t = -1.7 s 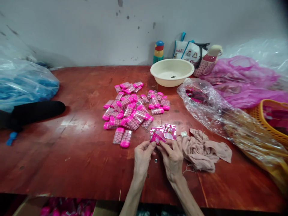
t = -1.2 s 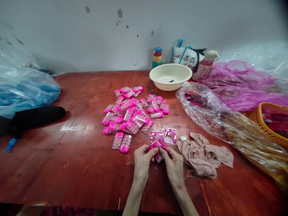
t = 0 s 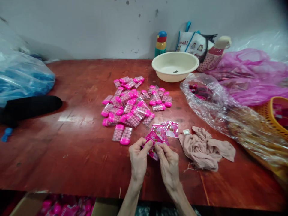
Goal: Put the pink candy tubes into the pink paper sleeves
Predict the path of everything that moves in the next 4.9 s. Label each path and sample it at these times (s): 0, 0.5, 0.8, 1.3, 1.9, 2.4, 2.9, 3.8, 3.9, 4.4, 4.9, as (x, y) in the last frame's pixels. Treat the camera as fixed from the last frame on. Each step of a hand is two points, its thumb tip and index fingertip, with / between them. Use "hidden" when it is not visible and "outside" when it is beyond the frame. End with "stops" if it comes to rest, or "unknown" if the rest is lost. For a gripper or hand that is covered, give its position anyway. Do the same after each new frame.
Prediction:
pink printed sleeve: (153, 144) (150, 144) (150, 141) (131, 144) (118, 143) (118, 143) (125, 144) (126, 137) (127, 138) (134, 135) (134, 132)
pink-capped candy tube: (143, 112) (143, 112) (143, 112) (143, 112) (146, 113) (141, 142) (142, 153) (141, 149) (140, 150) (145, 146) (143, 146)
left hand: (152, 141)/(151, 149) (147, 143)/(145, 149) (148, 146)/(143, 143) (131, 140)/(130, 139) (114, 139)/(114, 138) (114, 139)/(114, 137) (126, 141)/(126, 133) (132, 140)/(139, 139) (132, 141)/(139, 140) (141, 141)/(145, 137) (138, 141)/(143, 141)
right hand: (156, 146)/(154, 153) (156, 146)/(152, 150) (157, 144)/(153, 152) (151, 122)/(148, 126) (144, 113)/(146, 109) (140, 141)/(142, 135) (142, 154)/(140, 144) (140, 152)/(138, 147) (141, 153)/(138, 147) (145, 150)/(143, 143) (142, 152)/(140, 151)

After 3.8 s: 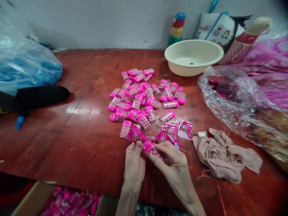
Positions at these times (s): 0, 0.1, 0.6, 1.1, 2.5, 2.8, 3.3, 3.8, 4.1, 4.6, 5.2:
pink printed sleeve: (136, 136) (136, 137) (144, 134) (144, 130) (142, 128) (145, 132) (137, 134) (137, 136) (140, 140) (144, 136) (149, 134)
pink-capped candy tube: (152, 151) (151, 152) (157, 148) (153, 147) (150, 147) (152, 146) (148, 148) (146, 149) (148, 150) (150, 147) (152, 152)
left hand: (143, 140)/(150, 139) (143, 142)/(151, 141) (152, 142)/(156, 138) (149, 141)/(154, 141) (146, 140)/(153, 136) (149, 141)/(155, 138) (144, 139)/(152, 138) (142, 140)/(152, 138) (149, 147)/(161, 146) (148, 143)/(159, 142) (155, 149)/(156, 143)
right hand: (152, 155)/(149, 149) (152, 155)/(150, 149) (157, 152)/(154, 145) (154, 154)/(150, 152) (154, 146)/(149, 156) (152, 149)/(148, 157) (148, 152)/(144, 155) (146, 152)/(141, 154) (150, 156)/(145, 155) (151, 151)/(145, 153) (157, 141)/(148, 146)

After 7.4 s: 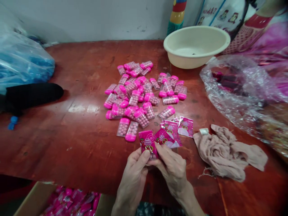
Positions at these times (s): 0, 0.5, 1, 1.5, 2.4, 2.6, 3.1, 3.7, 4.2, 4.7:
pink printed sleeve: (148, 143) (142, 158) hidden hidden hidden hidden hidden hidden hidden hidden
pink-capped candy tube: (150, 153) (146, 170) hidden hidden hidden hidden hidden hidden hidden hidden
pink printed sleeve: (164, 138) (164, 138) (164, 138) (161, 137) (169, 132) (163, 137) (162, 138) (159, 144) (147, 147) (119, 144)
left hand: (151, 149)/(155, 145) (143, 167)/(147, 164) unknown
right hand: (152, 159)/(151, 142) (148, 179)/(145, 160) (215, 159)/(211, 155) (168, 138)/(168, 137) (180, 137)/(175, 140) (172, 142)/(171, 152) (168, 139)/(167, 136) (164, 142)/(163, 152) (152, 147)/(151, 151) (143, 124)/(143, 122)

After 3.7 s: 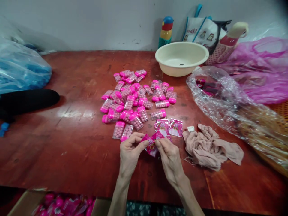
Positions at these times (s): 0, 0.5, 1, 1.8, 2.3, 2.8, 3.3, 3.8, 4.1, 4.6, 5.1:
pink printed sleeve: (152, 145) (141, 147) (114, 146) (120, 144) (119, 140) (121, 137) (131, 132) (131, 132) (131, 135) (137, 128) (149, 134)
pink-capped candy tube: (136, 122) (136, 122) (135, 121) (138, 148) (137, 148) (136, 150) (144, 147) (145, 147) (144, 148) (147, 143) (148, 146)
left hand: (148, 142)/(146, 144) (137, 139)/(137, 139) (105, 139)/(105, 140) (113, 140)/(112, 141) (118, 133)/(120, 125) (119, 133)/(122, 124) (132, 133)/(141, 132) (139, 136)/(146, 134) (142, 137)/(148, 134) (143, 140)/(151, 134) (150, 148)/(156, 149)
right hand: (156, 141)/(155, 151) (145, 145)/(144, 150) (137, 126)/(138, 124) (135, 156)/(138, 149) (139, 155)/(137, 145) (136, 158)/(136, 146) (142, 153)/(144, 141) (140, 153)/(143, 142) (139, 152)/(141, 141) (143, 150)/(143, 142) (151, 140)/(147, 143)

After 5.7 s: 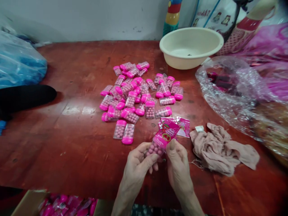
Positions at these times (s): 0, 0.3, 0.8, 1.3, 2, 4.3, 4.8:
pink printed sleeve: (167, 132) (166, 133) (162, 135) (144, 136) (142, 136) (135, 144) (124, 159)
pink-capped candy tube: (156, 148) (155, 147) (155, 148) (150, 156) (154, 155) (144, 154) (134, 167)
left hand: (159, 153)/(160, 148) (157, 152)/(153, 146) (157, 150)/(149, 138) (145, 144)/(146, 139) (149, 147)/(152, 141) (144, 149)/(153, 147) (135, 163)/(141, 157)
right hand: (164, 140)/(159, 145) (156, 142)/(153, 149) (151, 146)/(149, 150) (153, 156)/(149, 159) (157, 163)/(148, 163) (143, 158)/(142, 172) (134, 173)/(131, 185)

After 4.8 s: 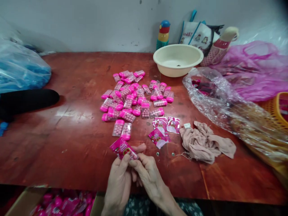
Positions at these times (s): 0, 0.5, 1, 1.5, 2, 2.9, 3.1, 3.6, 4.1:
pink printed sleeve: (158, 138) (158, 138) (158, 138) (156, 137) (158, 134) (159, 136) (155, 138) (151, 144) (142, 145)
left hand: (132, 150)/(136, 147) (58, 182)/(67, 177) (198, 150)/(200, 148) (133, 135)/(132, 128) (135, 133)/(131, 126) (156, 135)/(157, 138) (150, 135)/(150, 140) (146, 137)/(147, 142) (141, 141)/(134, 135)
right hand: (131, 159)/(128, 170) (200, 151)/(198, 146) (209, 152)/(206, 146) (160, 136)/(162, 136) (160, 135)/(163, 135) (159, 140)/(157, 144) (153, 144)/(154, 147) (154, 141)/(152, 147) (151, 142)/(148, 151)

